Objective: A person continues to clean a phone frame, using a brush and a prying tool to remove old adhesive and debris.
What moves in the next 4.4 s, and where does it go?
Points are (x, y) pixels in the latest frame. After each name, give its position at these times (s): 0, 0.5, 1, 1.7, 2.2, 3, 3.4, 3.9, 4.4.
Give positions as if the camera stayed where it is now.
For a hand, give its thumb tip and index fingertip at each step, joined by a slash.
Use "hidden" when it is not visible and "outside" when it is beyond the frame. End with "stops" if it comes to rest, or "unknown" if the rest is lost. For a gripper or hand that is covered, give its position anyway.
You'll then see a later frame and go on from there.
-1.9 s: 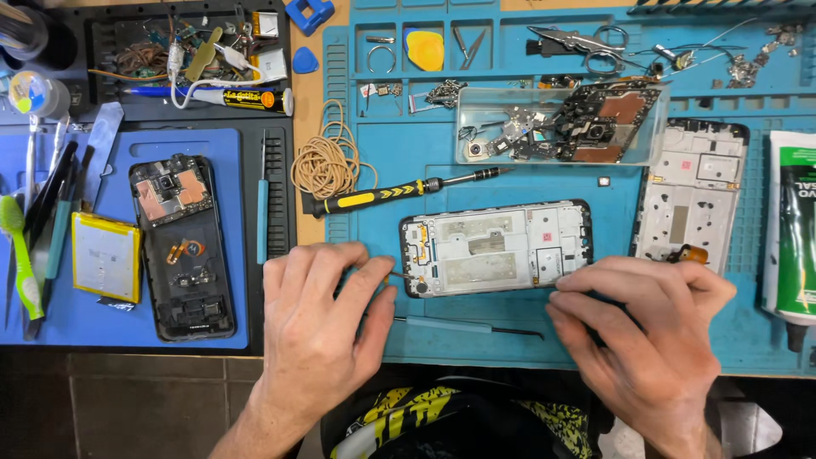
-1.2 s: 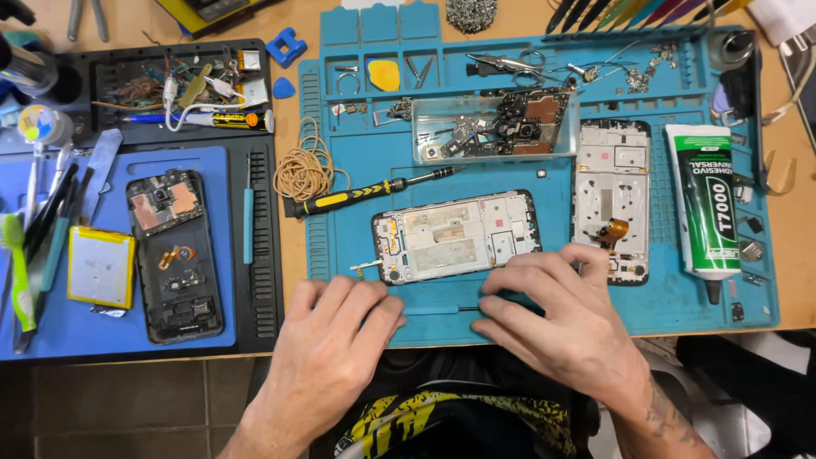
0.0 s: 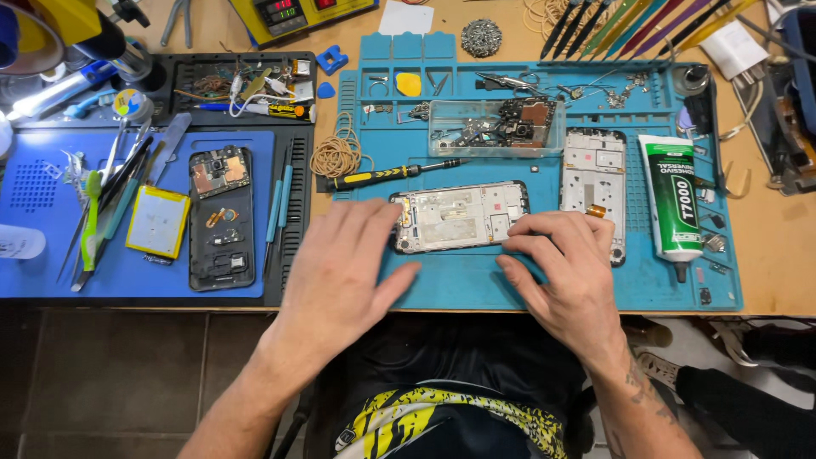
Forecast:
silver phone frame with black rim: (460, 215) (484, 219) (508, 167) (490, 222) (475, 233) (467, 245) (463, 249) stops
left hand: (417, 266)/(395, 208) (463, 257)/(466, 196) (517, 223)/(467, 163) (378, 251)/(368, 234) (392, 235)/(372, 239) (385, 233)/(365, 235) (384, 229)/(366, 232) (383, 232)/(368, 228) (380, 234)/(364, 229)
right hand: (500, 253)/(509, 246) (539, 248)/(537, 246) (565, 256)/(552, 183) (511, 196)/(480, 177) (490, 207)/(476, 207) (476, 219)/(466, 213) (469, 220)/(462, 215) (482, 223)/(466, 213) (468, 227)/(462, 219)

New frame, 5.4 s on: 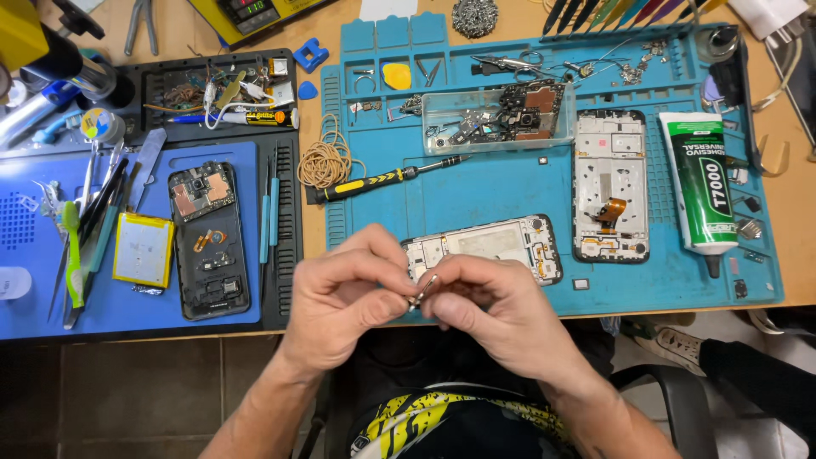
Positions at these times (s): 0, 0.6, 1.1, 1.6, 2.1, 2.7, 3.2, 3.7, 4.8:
small button flex cable: (420, 297) (450, 306) (454, 322) (457, 325) (460, 323) (463, 321) (469, 327) (467, 327) (474, 333)
left hand: (402, 302)/(414, 287) (444, 311)/(442, 302) (444, 314)/(447, 327) (447, 316)/(452, 320) (453, 327)/(455, 316) (462, 329)/(460, 320) (465, 338)/(464, 326) (460, 336)/(461, 329) (470, 339)/(462, 329)
right hand: (431, 303)/(421, 296) (452, 300)/(461, 301) (455, 325)/(460, 318) (464, 332)/(465, 325) (468, 332)/(462, 328) (471, 329)/(470, 324) (467, 331)/(478, 325) (467, 330)/(477, 322) (488, 331)/(478, 314)

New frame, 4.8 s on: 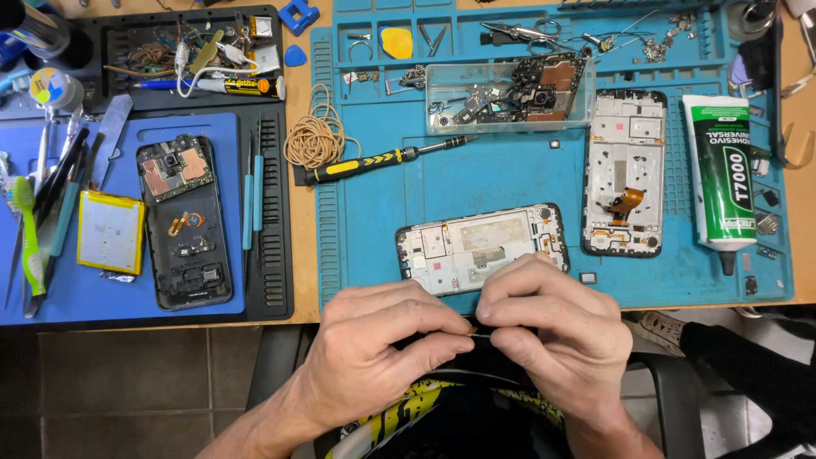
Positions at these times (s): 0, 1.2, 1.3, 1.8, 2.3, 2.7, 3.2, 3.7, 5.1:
small button flex cable: (479, 335) (471, 352) (472, 352) (471, 353) (471, 352) (470, 342) (466, 322) (365, 254) (373, 250)
green and white T7000 glue tube: (719, 172) (719, 172) (719, 172) (719, 172) (719, 172) (719, 172) (719, 172) (719, 172) (537, 349)
left hand: (475, 342)/(466, 330) (474, 353)/(464, 347) (471, 356)/(464, 347) (475, 359)/(464, 345) (475, 357)/(468, 346) (468, 360)/(463, 332) (463, 332)/(456, 329) (355, 251)/(362, 257) (454, 447)/(512, 341)
right hand: (496, 335)/(484, 314) (475, 344)/(473, 336) (473, 345)/(472, 338) (472, 344)/(474, 338) (471, 345)/(474, 337) (482, 332)/(486, 329) (474, 311)/(474, 311) (507, 283)/(520, 259) (637, 389)/(631, 340)

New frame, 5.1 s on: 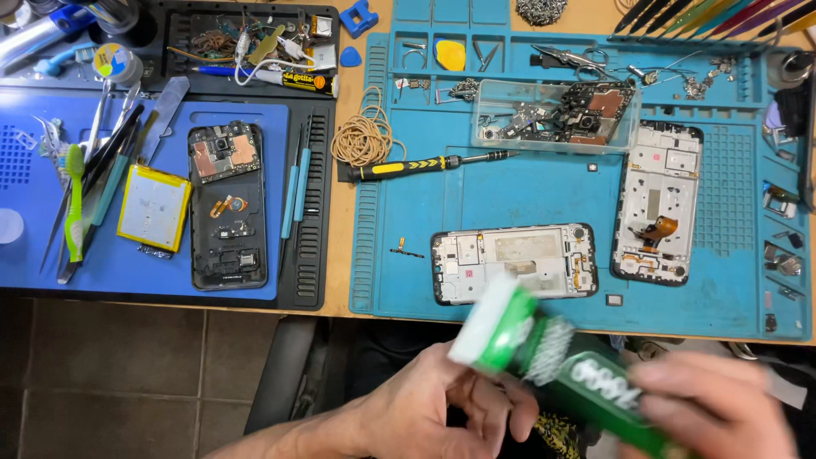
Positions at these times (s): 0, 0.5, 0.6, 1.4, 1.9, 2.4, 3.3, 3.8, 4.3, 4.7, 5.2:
silver phone frame with black rim: (514, 263) (514, 263) (514, 263) (514, 263) (514, 263) (514, 263) (534, 251) (541, 248) (531, 252) (557, 241) (557, 228)
green and white T7000 glue tube: (561, 363) (462, 417) (455, 405) (481, 345) (426, 302) (397, 285) (396, 280) (389, 284) (363, 289) (378, 268) (361, 282)
black glue tube cap: hidden hidden hidden (574, 378) (752, 243) (736, 242) stops
left hand: (499, 449)/(550, 352) (485, 445)/(505, 385) (470, 426)/(496, 373) (453, 347)/(484, 327) (378, 297)/(419, 285) (345, 284)/(402, 267) (346, 277)/(404, 260) (340, 279)/(398, 262) (354, 318)/(363, 258) (367, 305)/(371, 250) (361, 313)/(375, 255)
right hand: (660, 413)/(658, 364) (579, 389)/(587, 427) (575, 404)/(575, 409) (570, 379)/(587, 378) (748, 238)/(753, 233) (550, 310)/(559, 241) (566, 288)/(586, 231) (592, 257)/(582, 243) (560, 283)/(558, 255) (582, 274)/(586, 253) (578, 237)/(584, 213)

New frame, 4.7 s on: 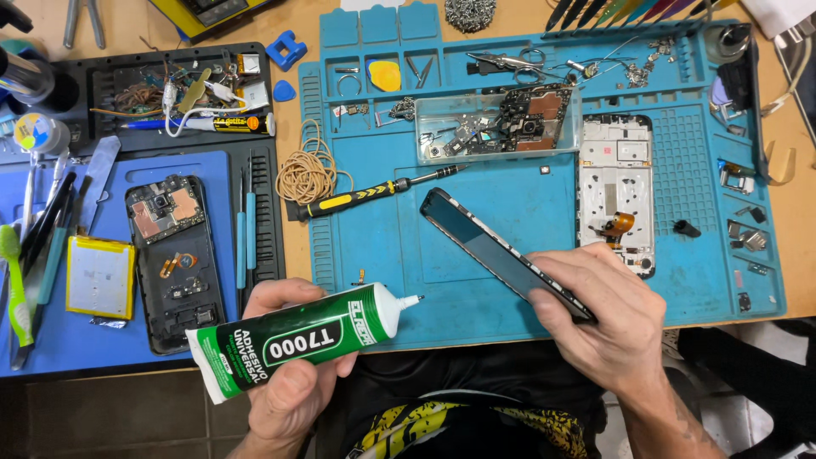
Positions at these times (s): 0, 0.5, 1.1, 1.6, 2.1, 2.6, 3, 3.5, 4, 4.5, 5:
silver phone frame with black rim: (506, 258) (503, 245) (536, 270) (585, 335) (564, 310) (536, 296) (516, 285) (621, 275) (588, 240) (579, 247) (579, 249)
green and white T7000 glue tube: (296, 339) (295, 346) (266, 332) (272, 331) (278, 339) (305, 357) (356, 355) (447, 379) (471, 351) (460, 317) (458, 318)
left hand: (302, 368)/(314, 299) (301, 375)/(320, 303) (242, 363)/(286, 297) (248, 358)/(292, 293) (256, 369)/(298, 301) (305, 387)/(329, 311) (383, 385)/(384, 309) (416, 365)/(416, 366) (495, 393)/(463, 325) (484, 346)/(455, 285) (485, 345)/(459, 290)
right hand: (533, 289)/(535, 266) (526, 251)/(528, 227) (587, 277)/(570, 250) (681, 297)/(509, 254) (577, 286)/(539, 239) (534, 272)/(524, 189) (528, 269)/(547, 188) (603, 291)/(691, 253) (549, 267)/(602, 228) (538, 272)/(536, 212) (534, 275)/(532, 215)

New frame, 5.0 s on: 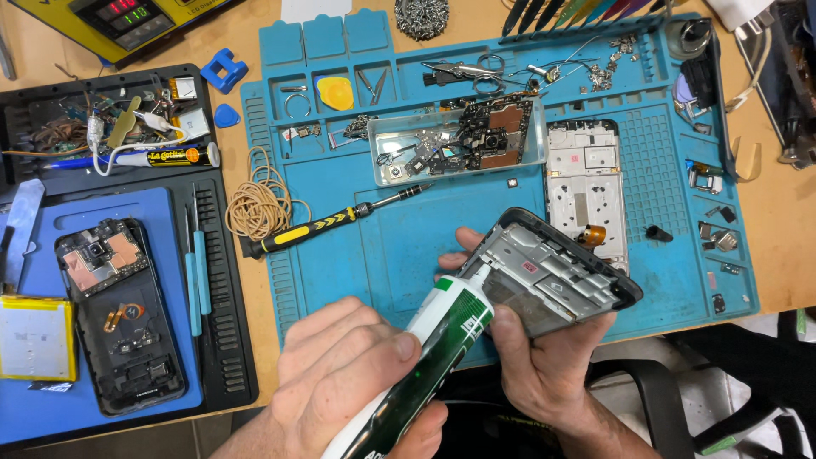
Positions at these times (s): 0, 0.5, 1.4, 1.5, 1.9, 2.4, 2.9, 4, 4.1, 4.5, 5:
silver phone frame with black rim: (542, 278) (546, 277) (547, 277) (546, 277) (547, 278) (554, 271) (534, 272) (536, 273) (536, 273) (530, 276) (520, 281)
green and white T7000 glue tube: (411, 379) (404, 376) (402, 377) (406, 378) (404, 378) (387, 385) (357, 383) (359, 382) (358, 380) (347, 386) (342, 378)
left hand: (441, 408)/(411, 345) (442, 395)/(412, 339) (441, 396)/(411, 337) (444, 400)/(415, 339) (444, 406)/(412, 340) (422, 417)/(387, 343) (404, 401)/(378, 313) (409, 399)/(385, 314) (406, 397)/(383, 312) (390, 404)/(371, 318) (390, 405)/(376, 313)
right hand: (498, 307)/(494, 238) (494, 307)/(512, 240) (494, 307)/(511, 241) (491, 306)/(506, 244) (491, 307)/(503, 245) (507, 302)/(537, 241) (523, 300)/(575, 214) (524, 300)/(584, 221) (524, 300)/(584, 221) (530, 297)/(572, 215) (523, 293)/(529, 207)

